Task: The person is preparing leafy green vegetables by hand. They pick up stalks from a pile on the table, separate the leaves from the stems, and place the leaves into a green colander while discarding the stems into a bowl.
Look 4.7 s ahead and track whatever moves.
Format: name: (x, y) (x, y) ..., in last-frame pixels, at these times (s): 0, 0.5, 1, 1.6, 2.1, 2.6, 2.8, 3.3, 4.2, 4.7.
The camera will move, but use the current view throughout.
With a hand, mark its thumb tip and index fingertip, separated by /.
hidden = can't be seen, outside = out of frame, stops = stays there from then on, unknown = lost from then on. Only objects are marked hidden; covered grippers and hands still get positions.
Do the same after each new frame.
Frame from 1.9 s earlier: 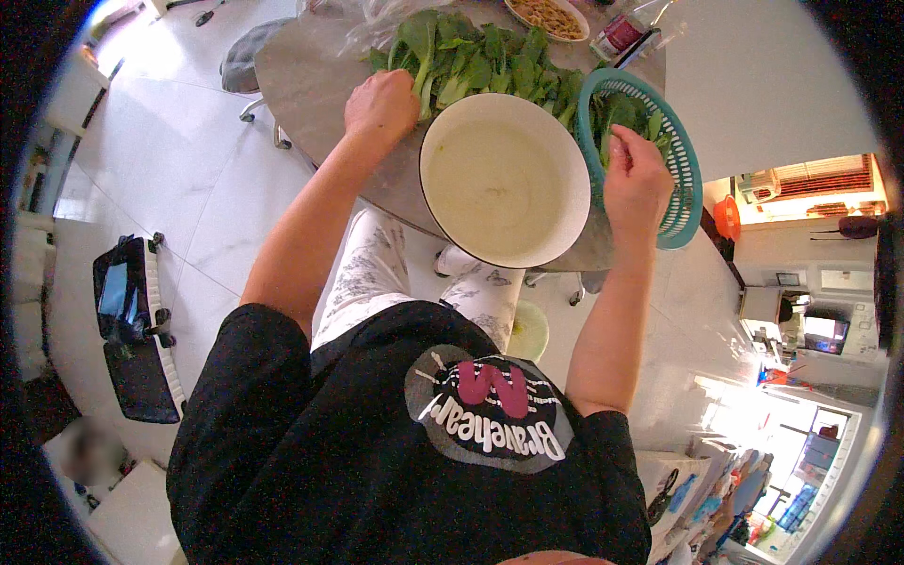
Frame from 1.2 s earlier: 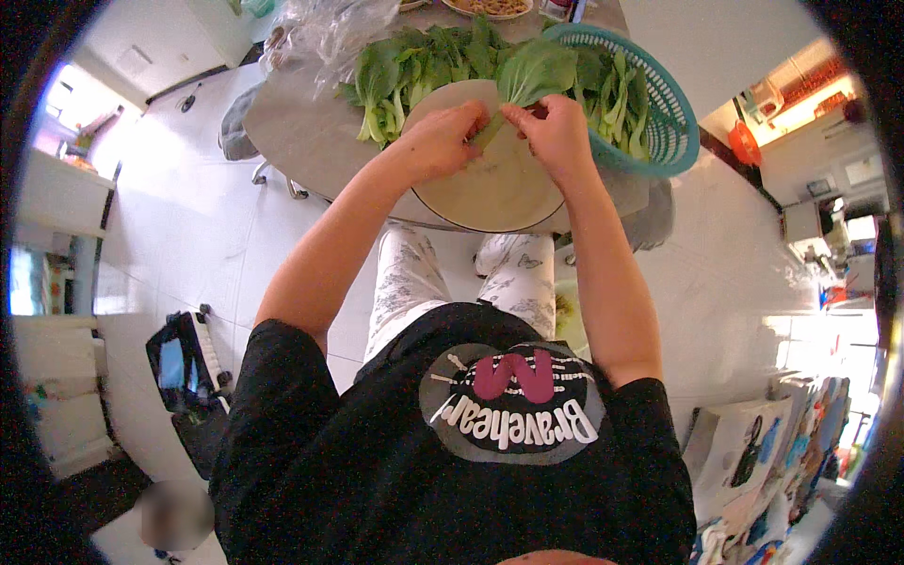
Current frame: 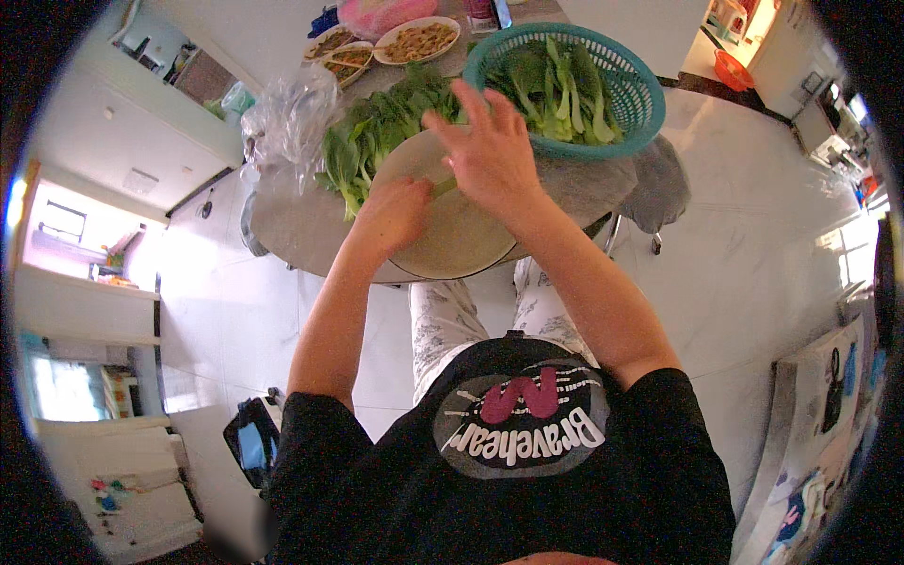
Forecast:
bok choy leaf: (446, 185) (433, 191) (430, 198) (418, 189) (453, 222) (453, 183) (448, 181) (445, 170) (454, 205) (457, 213)
left hand: (421, 199)/(420, 195) (415, 200)/(425, 196) (421, 199)/(421, 194) (371, 129)/(365, 128) (422, 176)/(412, 161) (415, 149)/(408, 131) (451, 182)/(442, 155) (413, 206)/(406, 203) (453, 204)/(433, 201) (441, 214)/(433, 210)
right hand: (454, 153)/(436, 118) (462, 196)/(457, 195) (461, 199)/(459, 200) (447, 200)/(447, 183) (466, 218)/(465, 198) (434, 171)/(438, 158) (427, 159)/(435, 149) (446, 146)/(457, 138) (435, 165)/(451, 175) (458, 134)/(458, 141)

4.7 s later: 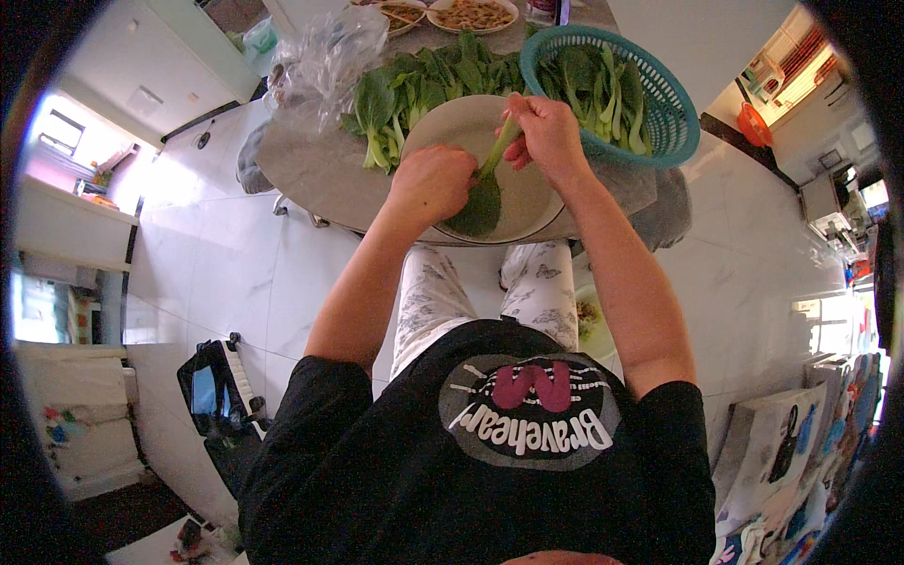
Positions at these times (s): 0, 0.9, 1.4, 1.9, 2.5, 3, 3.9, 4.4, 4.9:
bok choy leaf: (484, 184) (478, 214) (481, 202) (483, 203) (487, 203) (490, 201) (484, 167) (480, 164) (509, 124)
left hand: (467, 181)/(459, 176) (472, 193)/(467, 190) (468, 187)/(463, 188) (465, 191)/(464, 191) (467, 192)/(470, 188) (469, 190)/(468, 188) (474, 178)/(470, 165) (490, 169)/(477, 162) (473, 170)/(474, 159)
right hand: (508, 108)/(504, 114) (511, 156)/(511, 152) (512, 141)/(503, 136) (516, 136)/(507, 135) (520, 138)/(506, 137) (518, 139)/(508, 136) (513, 115)/(507, 115) (520, 114)/(507, 108) (560, 53)/(548, 48)

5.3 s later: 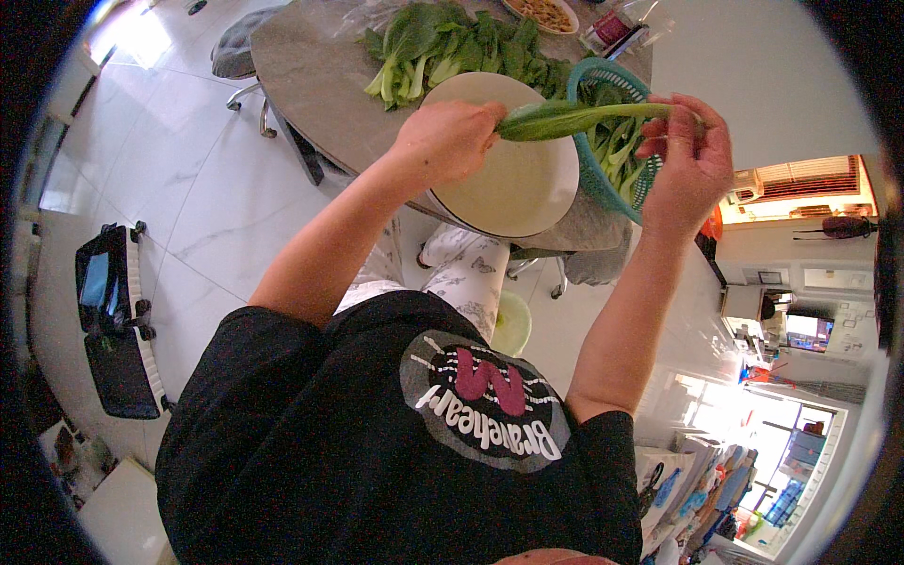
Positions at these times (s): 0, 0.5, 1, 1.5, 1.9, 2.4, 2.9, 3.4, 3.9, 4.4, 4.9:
bok choy leaf: (572, 119) (597, 118) (655, 117) (621, 131) (653, 171) stops
bok choy leaf: hidden hidden hidden (409, 37) (402, 39) (399, 14) (513, 147) (495, 149) (518, 162) (504, 181) (494, 177)
left hand: (483, 140)/(482, 127) (493, 137)/(500, 115) (500, 140)/(492, 136) (502, 144)/(499, 137) (389, 70)/(379, 45) (379, 66)/(369, 42) (461, 142)/(465, 138) (463, 149)/(468, 149) (465, 136)/(470, 133) (463, 131)/(461, 130) (480, 110)/(480, 101)
right hand: (662, 101)/(658, 91) (683, 113)/(681, 103) (750, 156)/(750, 149) (624, 156)/(632, 151) (621, 136)/(623, 130) (498, 150)/(498, 144) (533, 140)/(538, 138) (514, 162)/(504, 154) (519, 147)/(529, 149) (506, 162)/(504, 160) (486, 152)/(481, 143)

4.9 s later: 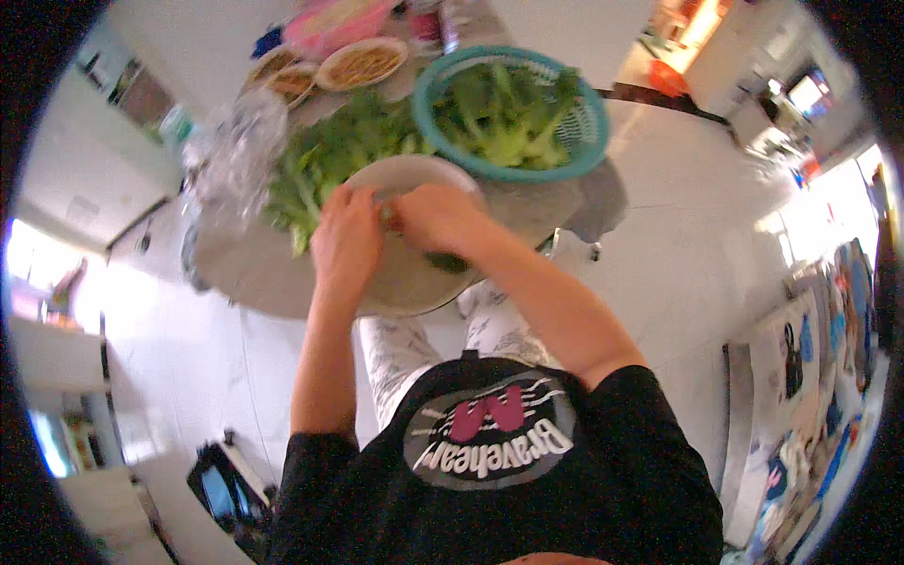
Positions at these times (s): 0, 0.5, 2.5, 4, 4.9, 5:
bok choy leaf: (428, 244) (379, 234) (390, 244) (406, 214) (407, 220) (402, 224)
left hand: (371, 208)/(368, 200) (331, 182)/(325, 178) (382, 223)/(388, 181) (401, 210)/(388, 203) (380, 227)/(384, 208) (379, 230)/(387, 212)
right hand: (411, 226)/(404, 221) (391, 234)/(389, 222) (386, 178)/(393, 161) (439, 147)/(438, 140) (443, 203)/(442, 202) (435, 213)/(436, 215)

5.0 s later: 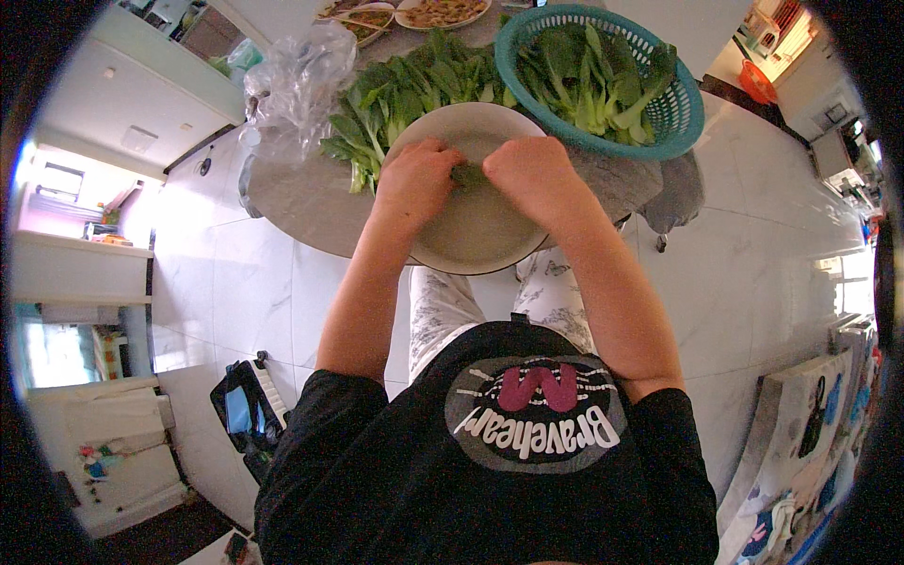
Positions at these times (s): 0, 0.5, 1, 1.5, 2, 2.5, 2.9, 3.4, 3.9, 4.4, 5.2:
bok choy leaf: (469, 174) (471, 150) (469, 141) (494, 134) (593, 21) (604, 65) hidden hidden hidden hidden hidden
bok choy leaf: hidden hidden hidden hidden hidden hidden hidden (372, 118) (393, 82) (497, 154) (467, 154)
left hand: (443, 177)/(455, 160) (473, 165)/(471, 129) (452, 151)/(456, 124) (477, 155)/(464, 111) (468, 158)/(472, 142) (472, 165)/(473, 153) (407, 121)/(409, 105) (394, 151)/(377, 143) (416, 140)/(404, 145) (445, 191)/(452, 183) (425, 139)/(429, 134)
right hand: (506, 168)/(507, 171) (498, 130)/(482, 119) (504, 120)/(493, 110) (561, 85)/(563, 76) (679, 54)/(667, 47) (628, 89)/(627, 82) (529, 82)/(529, 75) (467, 197)/(470, 187) (459, 145)/(458, 133) (496, 178)/(488, 174) (483, 162)/(489, 150)

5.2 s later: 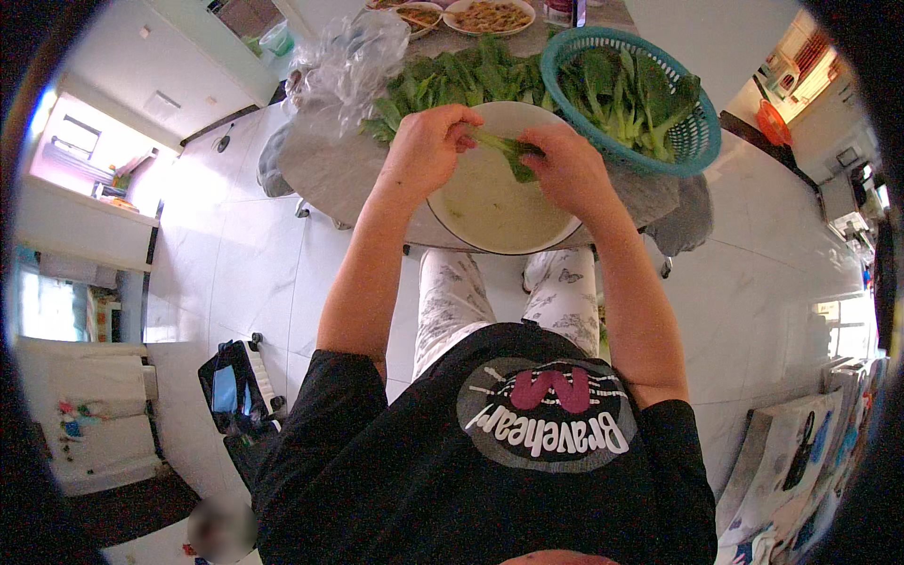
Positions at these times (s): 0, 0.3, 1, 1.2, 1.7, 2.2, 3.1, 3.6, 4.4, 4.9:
bok choy leaf: (508, 150) (516, 163) (515, 148) (517, 138) (503, 156) (508, 189) (502, 149) (490, 122) (534, 89) (621, 73)
left hand: (472, 129)/(475, 126) (474, 163)/(475, 160) (469, 137)/(466, 140) (457, 124)/(459, 137) (464, 153)/(468, 146) (477, 178)/(475, 179) (461, 100)/(468, 95) (411, 87)/(410, 83) (502, 171)/(521, 145) (489, 167)/(489, 151)
right hand: (522, 160)/(528, 150) (522, 166)/(523, 157) (521, 153)/(527, 141) (542, 138)/(545, 128) (531, 161)/(529, 134) (534, 187)/(531, 177) (521, 162)/(525, 147) (527, 132)/(537, 128) (527, 113)/(524, 121) (617, 91)/(621, 93)

